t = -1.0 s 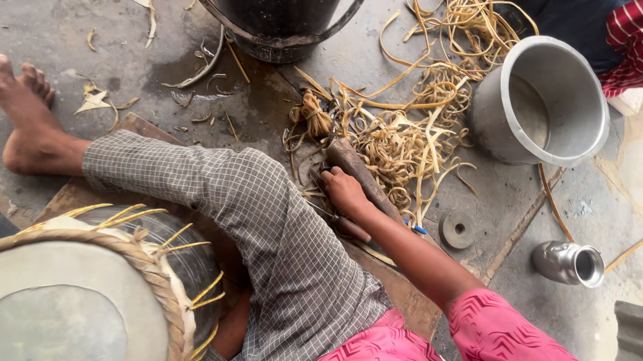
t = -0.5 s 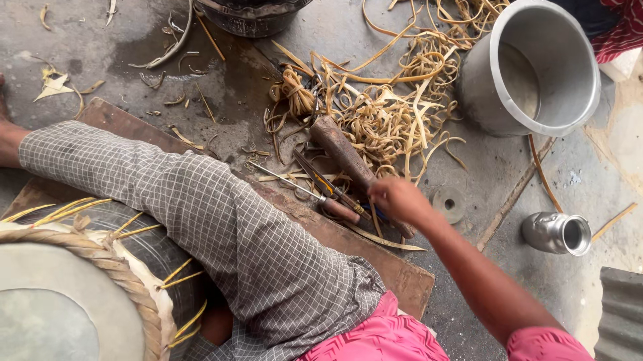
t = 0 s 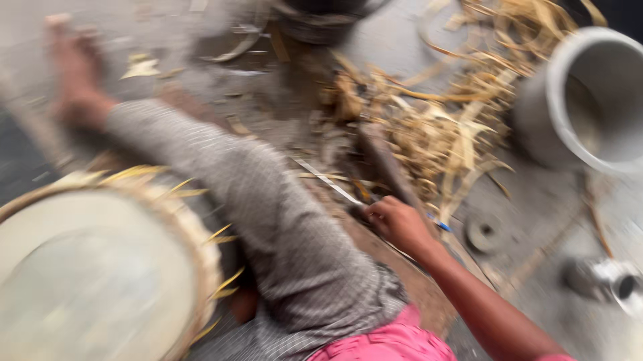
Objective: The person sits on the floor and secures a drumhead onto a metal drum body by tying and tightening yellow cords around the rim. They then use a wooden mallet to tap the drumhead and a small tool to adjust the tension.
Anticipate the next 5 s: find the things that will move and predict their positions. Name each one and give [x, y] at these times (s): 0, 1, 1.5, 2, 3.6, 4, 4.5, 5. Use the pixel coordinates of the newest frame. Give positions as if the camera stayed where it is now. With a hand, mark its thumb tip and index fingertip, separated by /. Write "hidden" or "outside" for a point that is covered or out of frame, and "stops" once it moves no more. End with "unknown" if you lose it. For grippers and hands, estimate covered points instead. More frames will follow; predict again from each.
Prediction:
metal drum with cream drumhead and yellow cords: [106, 276] [150, 238] [141, 223] [157, 249] [131, 236] [148, 232] outside outside
left hand: [11, 274]/outside [25, 316]/[10, 279] [43, 284]/[33, 242] [29, 306]/[17, 261] outside [58, 293]/[35, 273] outside outside
right hand: [373, 217]/[369, 212] outside/[43, 292] [201, 300]/[171, 255] [200, 282]/[195, 200] [241, 238]/[217, 189] [236, 162]/[226, 166] outside outside

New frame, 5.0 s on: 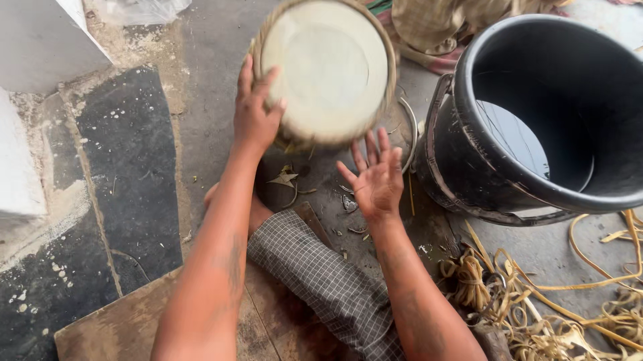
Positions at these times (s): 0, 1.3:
metal drum with cream drumhead and yellow cords: [323, 72] [371, 95]
left hand: [284, 99]/[270, 64] outside/[257, 358]
right hand: [398, 154]/[379, 132] [329, 226]/[338, 191]

